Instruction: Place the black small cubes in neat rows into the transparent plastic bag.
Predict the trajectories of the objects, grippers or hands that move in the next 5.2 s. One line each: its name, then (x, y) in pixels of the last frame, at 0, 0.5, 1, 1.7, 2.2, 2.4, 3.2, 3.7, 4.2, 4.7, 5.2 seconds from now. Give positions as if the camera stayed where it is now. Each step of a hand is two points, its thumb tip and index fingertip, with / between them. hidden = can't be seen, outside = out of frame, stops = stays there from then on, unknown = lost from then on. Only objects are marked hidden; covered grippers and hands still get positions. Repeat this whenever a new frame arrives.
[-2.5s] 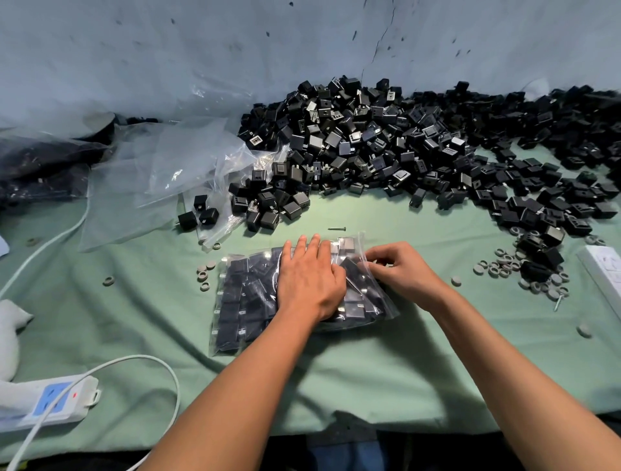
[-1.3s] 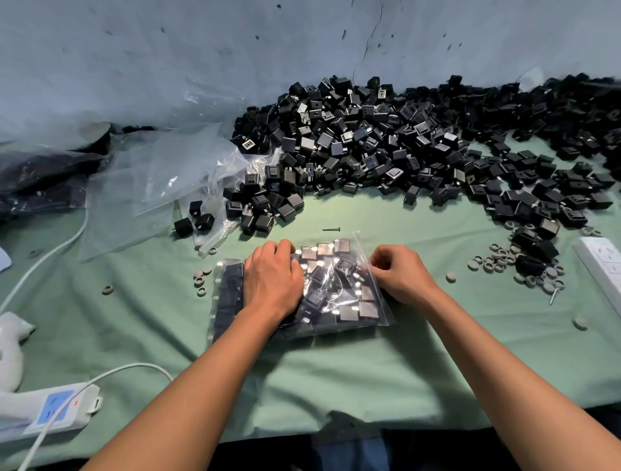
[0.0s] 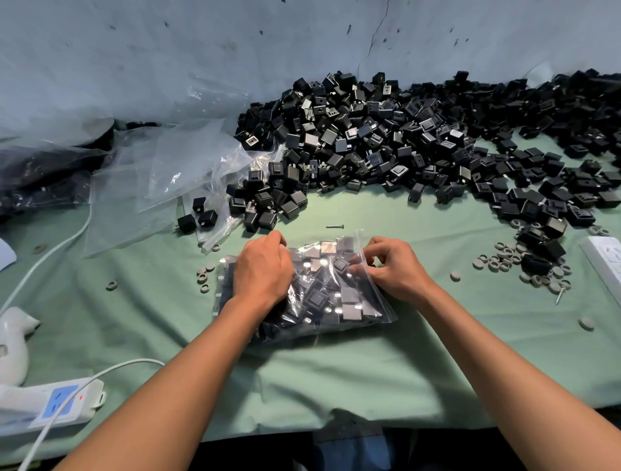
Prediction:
transparent plastic bag filled with black cubes: (303, 289) (294, 297) (294, 294) (299, 290) (309, 293) (311, 293) (305, 293) (303, 291) (297, 292) (281, 312) (278, 314)
small black cube: (415, 193) (415, 193) (402, 215) (382, 266) hidden hidden hidden hidden hidden hidden hidden
left hand: (278, 242)/(280, 250) (349, 254)/(336, 229) (343, 254)/(334, 230) (334, 250)/(353, 224) (356, 244)/(362, 241) (361, 234)/(362, 235) (354, 256)/(350, 233) (348, 274)/(340, 255) (337, 272)/(327, 255) (322, 272)/(303, 261) (333, 281)/(306, 261)
right hand: (347, 269)/(349, 260) (377, 224)/(371, 222) (392, 224)/(389, 221) (358, 268)/(361, 260) (374, 260)/(371, 261) (368, 263)/(371, 264) (364, 264)/(367, 269) (367, 280)/(376, 283) (359, 278)/(371, 274) (347, 272)/(355, 272) (346, 269)/(352, 264)

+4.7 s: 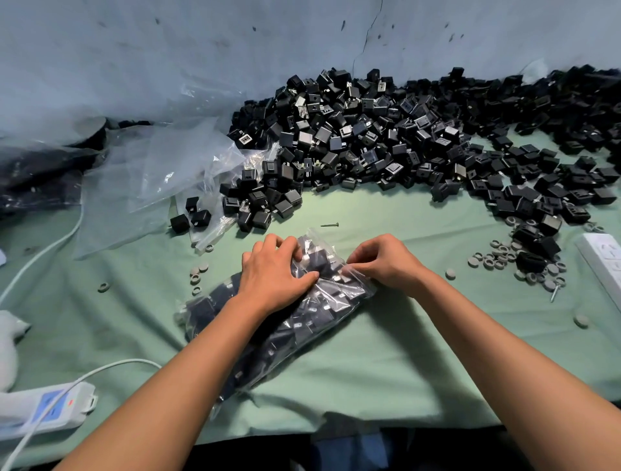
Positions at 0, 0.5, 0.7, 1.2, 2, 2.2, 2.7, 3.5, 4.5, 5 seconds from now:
transparent plastic bag filled with black cubes: (275, 313) (272, 315) (273, 317) (274, 317) (274, 320) (275, 321) (281, 346) (302, 343) (303, 352) (312, 355)
left hand: (316, 272)/(297, 260) (327, 281)/(300, 261) (312, 253)/(293, 247) (330, 263)/(318, 249) (282, 252)/(278, 258) (285, 252)/(278, 263) (281, 262)/(251, 290) (286, 250)/(281, 259) (323, 253)/(310, 261) (329, 254)/(314, 263)
right hand: (342, 272)/(350, 271) (340, 269)/(347, 263) (340, 259)/(338, 263) (337, 261)/(345, 268) (318, 260)/(323, 264) (313, 262)/(318, 265) (293, 253)/(302, 248) (338, 235)/(346, 244) (337, 245)/(349, 255) (338, 245)/(350, 255)

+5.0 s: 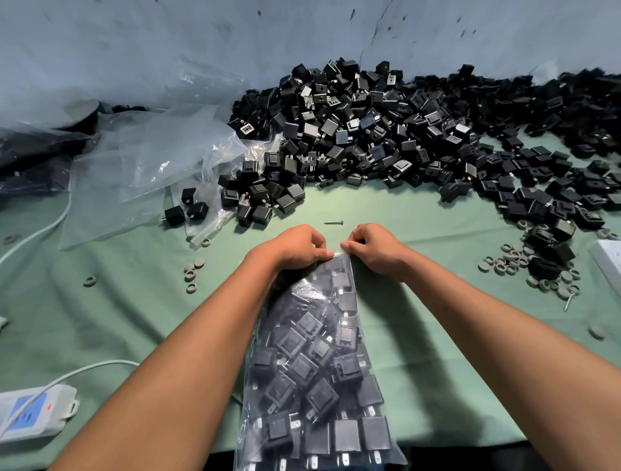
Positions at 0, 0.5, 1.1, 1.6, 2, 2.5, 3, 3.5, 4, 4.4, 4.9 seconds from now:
left hand: (333, 253)/(318, 262) (333, 253)/(319, 262) (338, 249)/(333, 254) (338, 250)/(330, 240) (338, 251)/(335, 240) (338, 249)/(334, 238) (331, 250)/(327, 247) (313, 253)/(314, 252) (324, 254)/(318, 257) (336, 247)/(328, 254) (336, 247)/(333, 251)

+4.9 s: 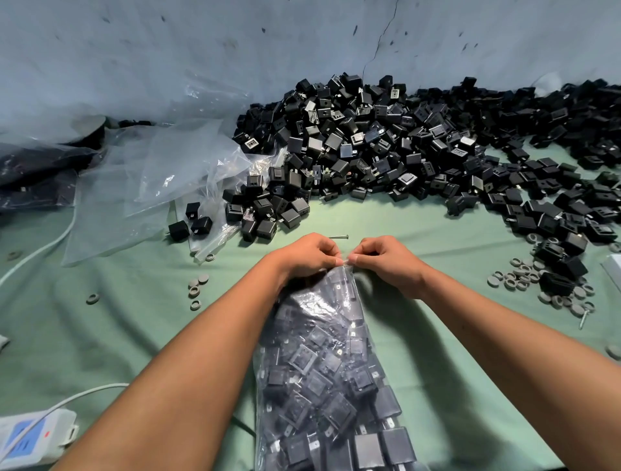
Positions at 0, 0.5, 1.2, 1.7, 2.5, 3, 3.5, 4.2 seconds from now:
left hand: (342, 263)/(338, 266) (345, 265)/(345, 264) (348, 263)/(344, 265) (347, 262)/(340, 267) (296, 261)/(282, 265) (262, 279)/(258, 278) (255, 271)/(249, 270) (249, 274)/(245, 279)
right hand: (349, 258)/(352, 266) (350, 262)/(352, 264) (354, 260)/(352, 264) (349, 258)/(352, 263) (351, 257)/(354, 263) (268, 264)/(279, 273) (267, 272)/(276, 276) (253, 268)/(265, 277)

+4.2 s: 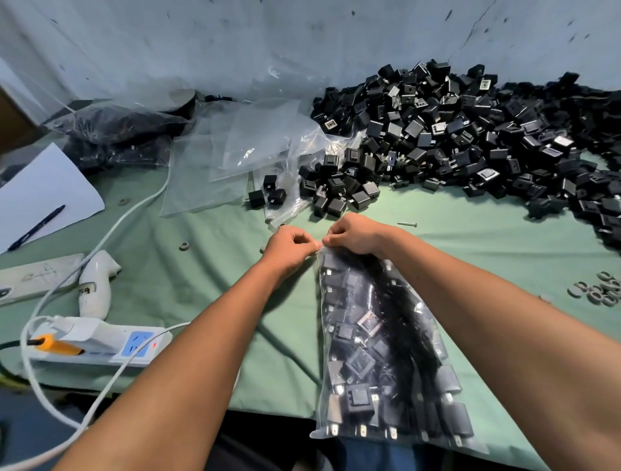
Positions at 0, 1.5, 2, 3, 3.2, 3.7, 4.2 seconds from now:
left hand: (319, 246)/(315, 249) (317, 250)/(318, 250) (312, 247)/(309, 246) (325, 248)/(322, 249) (330, 250)/(326, 246) (381, 243)/(375, 246) (383, 246)/(374, 250)
right hand: (323, 241)/(335, 250) (326, 248)/(332, 253) (330, 246)/(336, 251) (350, 237)/(374, 245) (373, 243)/(383, 253) (385, 240)/(387, 235) (383, 242)/(385, 239)

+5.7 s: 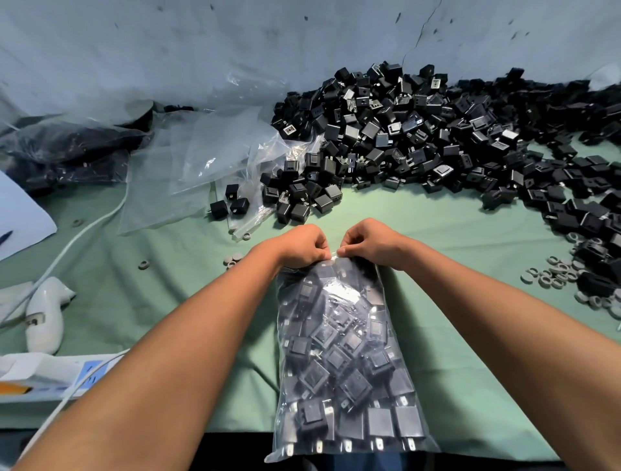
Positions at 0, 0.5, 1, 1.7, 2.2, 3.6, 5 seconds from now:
left hand: (330, 256)/(324, 262) (328, 256)/(320, 261) (323, 259)/(314, 263) (315, 260)/(309, 265) (310, 261)/(305, 266) (295, 265)/(289, 270) (276, 265)/(272, 268)
right hand: (338, 254)/(345, 256) (338, 253)/(345, 256) (337, 254)/(344, 256) (336, 253)/(343, 256) (336, 253)/(344, 256) (336, 254)/(345, 257) (278, 267)/(283, 268)

